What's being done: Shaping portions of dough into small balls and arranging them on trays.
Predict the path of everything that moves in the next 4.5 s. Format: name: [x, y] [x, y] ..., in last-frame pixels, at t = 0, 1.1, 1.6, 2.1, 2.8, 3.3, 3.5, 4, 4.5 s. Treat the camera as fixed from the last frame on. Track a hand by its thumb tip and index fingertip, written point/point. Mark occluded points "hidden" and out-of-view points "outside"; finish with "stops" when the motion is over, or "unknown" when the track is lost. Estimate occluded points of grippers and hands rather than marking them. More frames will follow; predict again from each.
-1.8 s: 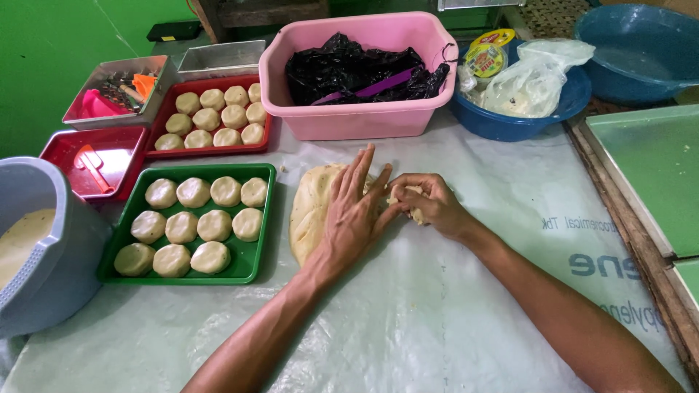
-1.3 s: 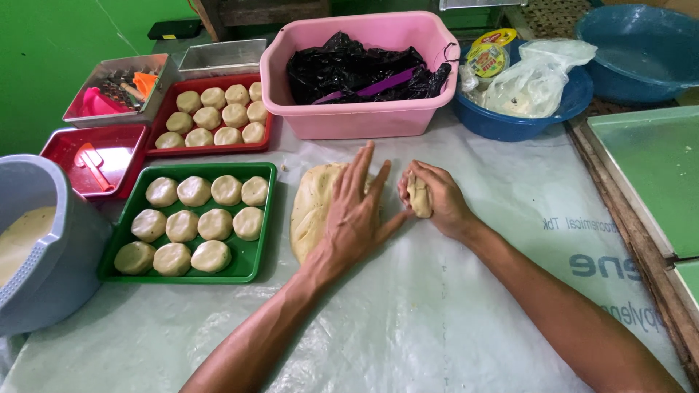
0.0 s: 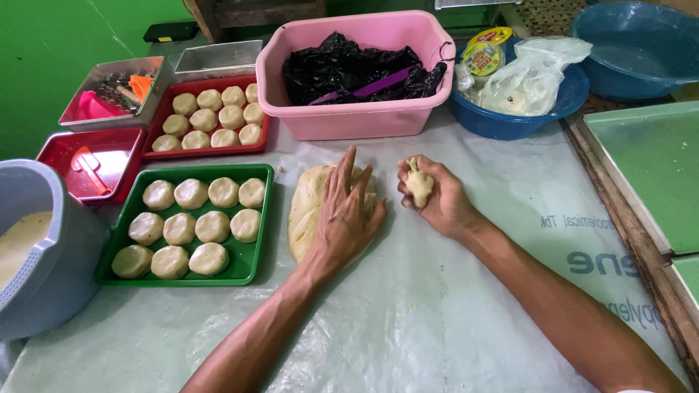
small dough ball: [419, 183] [426, 199] [382, 184] [332, 186] [341, 188] [361, 193] stops
left hand: [381, 204]/[369, 167] [382, 198]/[376, 165] [369, 177]/[375, 156] [346, 162]/[351, 179] [342, 160]/[354, 174] [387, 195]/[382, 177] [380, 183]/[382, 174] [369, 177]/[377, 171] [371, 181]/[379, 176]
right hand: [421, 162]/[404, 167] [413, 156]/[421, 196] [374, 207]/[384, 146] [366, 209]/[360, 185] [377, 189]/[374, 183] [375, 194]/[373, 189] [384, 200]/[371, 173] [387, 191]/[381, 171] [388, 188]/[382, 173]

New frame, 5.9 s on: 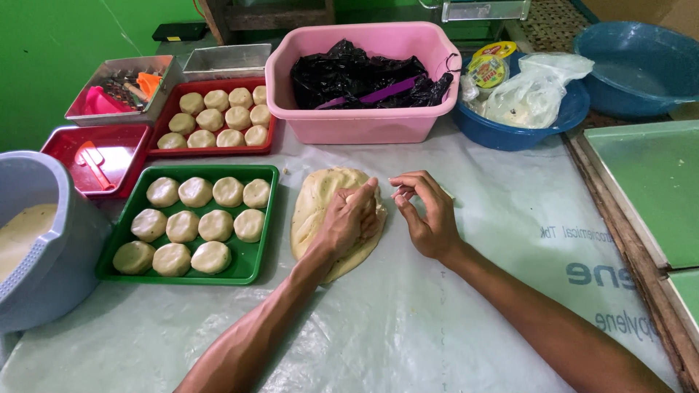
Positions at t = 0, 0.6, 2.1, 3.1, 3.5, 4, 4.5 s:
small dough ball: [358, 203] hidden [376, 223] [360, 224] [423, 230] [367, 223] [423, 227]
left hand: [371, 178]/[360, 219] [355, 183]/[405, 193] [343, 208]/[360, 135] [338, 191]/[322, 132] [444, 280]/[411, 177] [349, 184]/[336, 131] [439, 299]/[411, 176]
right hand: [397, 192]/[390, 184] [372, 233]/[374, 190] [373, 235]/[382, 173] [371, 239]/[362, 196] [446, 186]/[411, 144] [389, 252]/[371, 181] [441, 175]/[413, 142]

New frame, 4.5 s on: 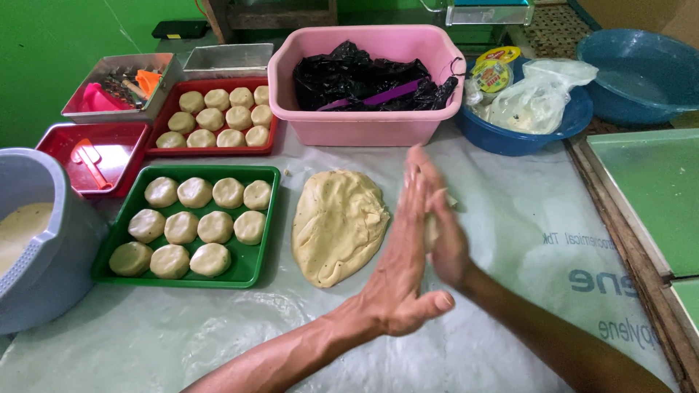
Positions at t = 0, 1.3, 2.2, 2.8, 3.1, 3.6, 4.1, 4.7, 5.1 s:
small dough ball: [430, 228] [439, 231] [396, 208] [408, 206] [396, 202] [409, 220] [403, 218] [406, 222] [397, 211]
left hand: [450, 300]/[419, 177] [447, 248]/[431, 185] [397, 201]/[398, 202] [412, 214]/[398, 186] [397, 204]/[380, 171] [418, 243]/[397, 174] [407, 226]/[392, 174] [415, 235]/[402, 178] [405, 216]/[391, 171]
right hand: [449, 176]/[419, 143] [494, 181]/[442, 133] [379, 224]/[383, 187] [389, 218]/[392, 197] [388, 216]/[393, 185] [382, 227]/[389, 209] [385, 223]/[386, 204] [390, 225]/[392, 212] [388, 223]/[389, 185]

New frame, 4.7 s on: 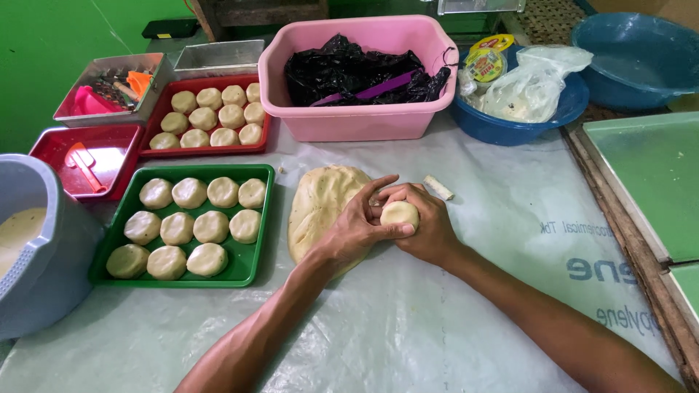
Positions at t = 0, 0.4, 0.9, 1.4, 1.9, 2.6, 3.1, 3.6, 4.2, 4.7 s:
small dough ball: [400, 218] [391, 207] [387, 206] [388, 208] [399, 216] [398, 215] [403, 212] [391, 210] [390, 217] [397, 212]
left hand: [409, 231]/[395, 174] [398, 212]/[384, 166] [396, 209]/[379, 168] [400, 213]/[379, 168] [400, 214]/[382, 170] [405, 224]/[382, 171] [408, 230]/[384, 172] [405, 225]/[380, 167] [394, 206]/[377, 169] [406, 230]/[383, 172]
right hand: [384, 221]/[386, 208] [382, 220]/[381, 181] [377, 220]/[376, 182] [376, 215]/[376, 180] [383, 210]/[382, 198] [382, 220]/[381, 198] [377, 220]/[387, 199] [383, 221]/[373, 194] [370, 232]/[370, 191] [384, 222]/[386, 195]

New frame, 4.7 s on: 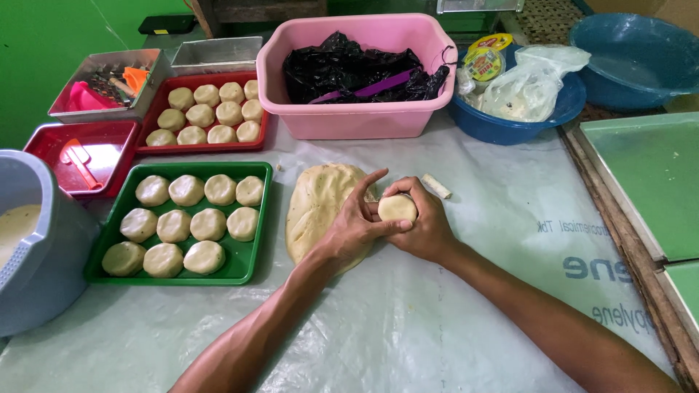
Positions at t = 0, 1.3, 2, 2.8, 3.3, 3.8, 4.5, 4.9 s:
small dough ball: [398, 211] [383, 192] [378, 195] [210, 253] [213, 267] [210, 270] [194, 263] [194, 263]
large lump of dough: [329, 218] [329, 218] [329, 218] [329, 218] [329, 218] [329, 218] [329, 218] [315, 225]
left hand: [407, 229]/[384, 170] [357, 183]/[358, 162] [361, 179]/[360, 164] [383, 199]/[376, 183] [358, 203]/[369, 187] [366, 227]/[366, 214] [305, 173]/[298, 163] [295, 153]/[288, 166]
right hand: [384, 220]/[387, 194] [367, 208]/[372, 170] [372, 202]/[371, 176] [220, 277]/[208, 238] [225, 274]/[219, 254] [212, 271]/[218, 261] [336, 174]/[334, 166] [308, 168]/[312, 180]

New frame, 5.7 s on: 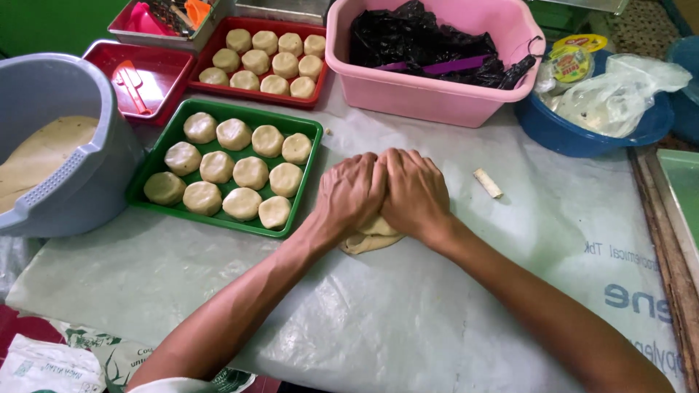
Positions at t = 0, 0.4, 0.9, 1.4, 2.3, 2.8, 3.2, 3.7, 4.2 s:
large lump of dough: [377, 213] [377, 215] [378, 214] [384, 221] [377, 213] [388, 158] [395, 166] [400, 183] [404, 196]
left hand: [392, 156]/[380, 167] [396, 179]/[372, 168] [406, 187]/[371, 168] [392, 181]/[377, 173] [379, 230]/[357, 187] [293, 111]/[371, 115] [406, 196]/[402, 169] [400, 188]/[398, 163] [394, 187]/[404, 150]
right hand: [386, 178]/[383, 165] [384, 184]/[379, 163] [373, 188]/[375, 158] [386, 199]/[382, 188] [380, 239]/[383, 202] [390, 175]/[400, 128] [408, 143]/[422, 135] [417, 188]/[402, 143] [412, 183]/[414, 117]

